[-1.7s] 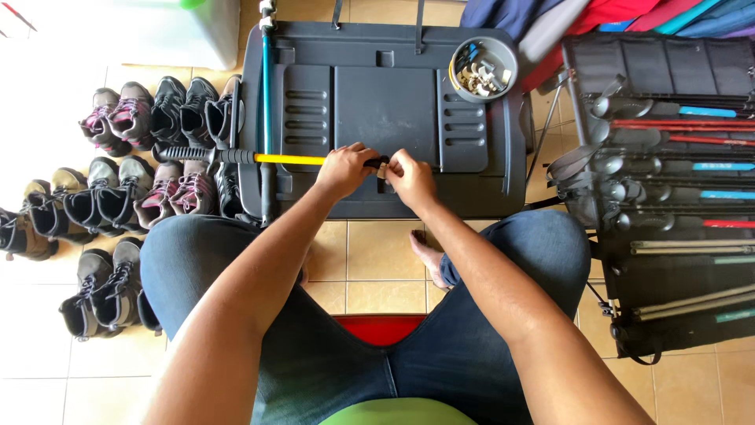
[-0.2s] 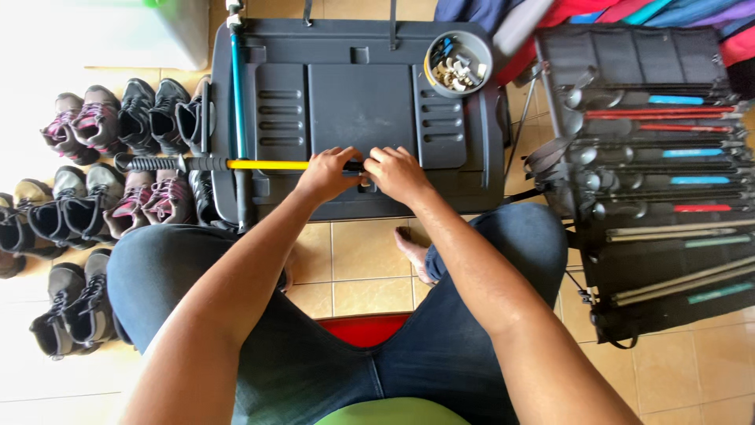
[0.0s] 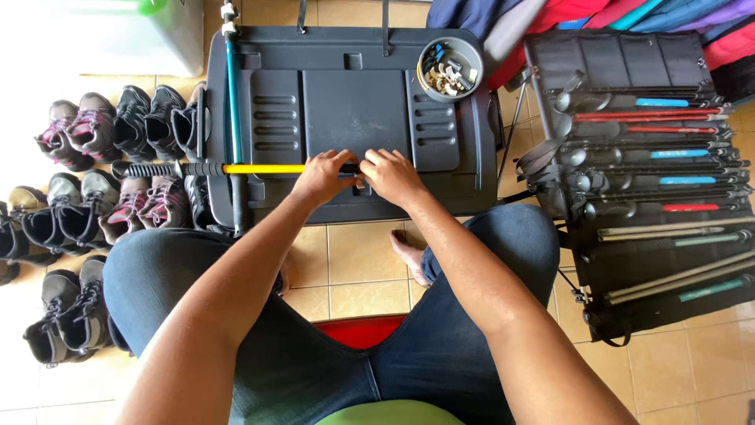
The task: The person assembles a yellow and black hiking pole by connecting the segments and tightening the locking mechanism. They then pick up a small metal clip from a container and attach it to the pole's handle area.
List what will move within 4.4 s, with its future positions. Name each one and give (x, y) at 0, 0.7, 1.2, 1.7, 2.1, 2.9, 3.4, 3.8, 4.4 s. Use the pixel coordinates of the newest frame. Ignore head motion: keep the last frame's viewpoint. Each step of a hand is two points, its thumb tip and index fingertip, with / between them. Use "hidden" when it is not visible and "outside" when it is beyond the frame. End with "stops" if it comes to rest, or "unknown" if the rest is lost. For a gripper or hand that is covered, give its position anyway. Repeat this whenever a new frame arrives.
small metal fastener: hidden hidden hidden hidden (438, 67) (361, 160) (361, 162) hidden hidden
right hand: (362, 173)/(366, 173) (385, 139)/(385, 139) (442, 78)/(434, 76) (437, 85)/(431, 84) (442, 65)/(437, 67) (364, 163)/(360, 156) (360, 161)/(360, 155) (359, 166)/(358, 161) (356, 168)/(357, 163)

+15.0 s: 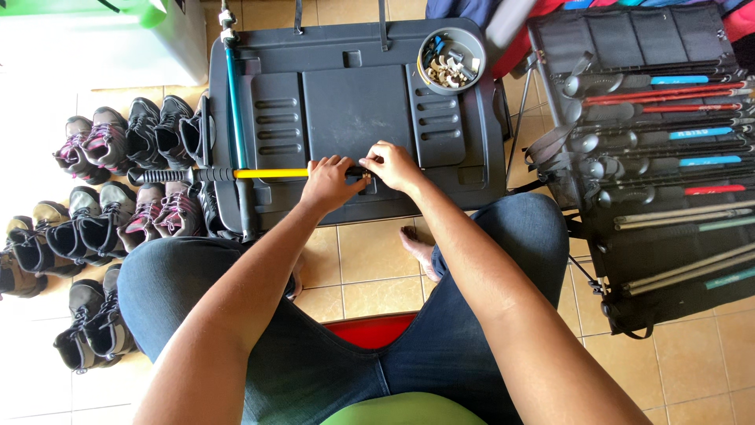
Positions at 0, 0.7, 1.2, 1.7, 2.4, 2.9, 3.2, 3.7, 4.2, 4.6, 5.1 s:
small metal fastener: hidden hidden hidden hidden (368, 176) (368, 168) (367, 165) (366, 160) (363, 168) (365, 149) hidden
left hand: (371, 183)/(352, 170) (367, 178)/(353, 168) (369, 180)/(352, 169) (369, 180)/(351, 169) (359, 167)/(353, 160) (355, 161)/(354, 153) (357, 163)/(354, 156) (356, 160)/(352, 152) (354, 165)/(353, 155) stops
right hand: (363, 162)/(366, 163) (363, 162)/(366, 162) (363, 164)/(368, 164) (360, 164)/(368, 165) (372, 181)/(376, 182) (364, 173)/(365, 175) (372, 172)/(373, 177) (369, 162)/(375, 160) (360, 170)/(364, 169) (368, 149)/(369, 150) (364, 156)/(367, 154)

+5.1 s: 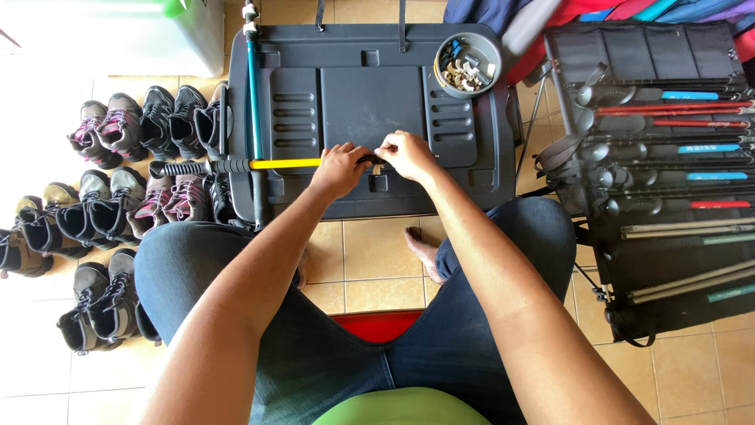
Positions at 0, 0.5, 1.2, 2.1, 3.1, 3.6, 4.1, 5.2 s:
right hand: (377, 153)/(380, 152) (378, 153)/(379, 153) (374, 155)/(383, 156) (375, 155)/(383, 157) (376, 186)/(382, 158) (374, 179)/(383, 158) (374, 182)/(386, 163) (377, 178)/(391, 166)

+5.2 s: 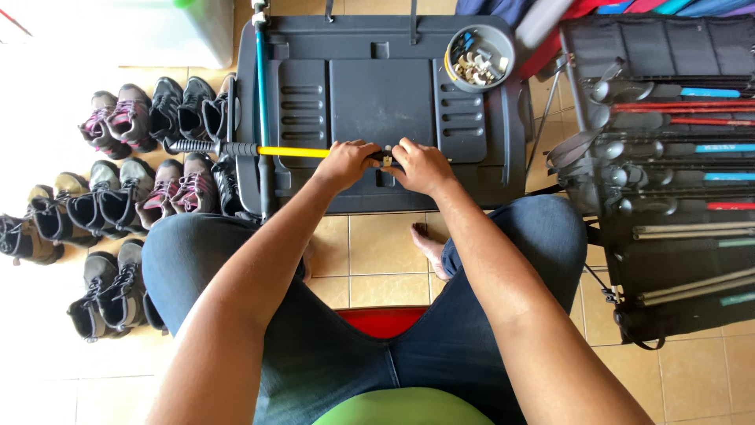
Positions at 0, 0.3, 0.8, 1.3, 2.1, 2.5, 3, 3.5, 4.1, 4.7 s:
left hand: (383, 164)/(380, 151) (383, 164)/(380, 152) (382, 163)/(379, 151) (383, 162)/(378, 150) (379, 160)/(381, 130) (377, 160)/(382, 145) (377, 160)/(382, 139) (387, 162)/(387, 137) (383, 164)/(376, 150) (375, 162)/(375, 149)
right hand: (385, 171)/(400, 160) (387, 169)/(400, 160) (381, 171)/(397, 159) (384, 167)/(396, 156) (390, 157)/(394, 148) (386, 158)/(395, 153) (392, 161)/(397, 150) (398, 158)/(400, 146) (401, 157)/(401, 148) (405, 163)/(409, 151)

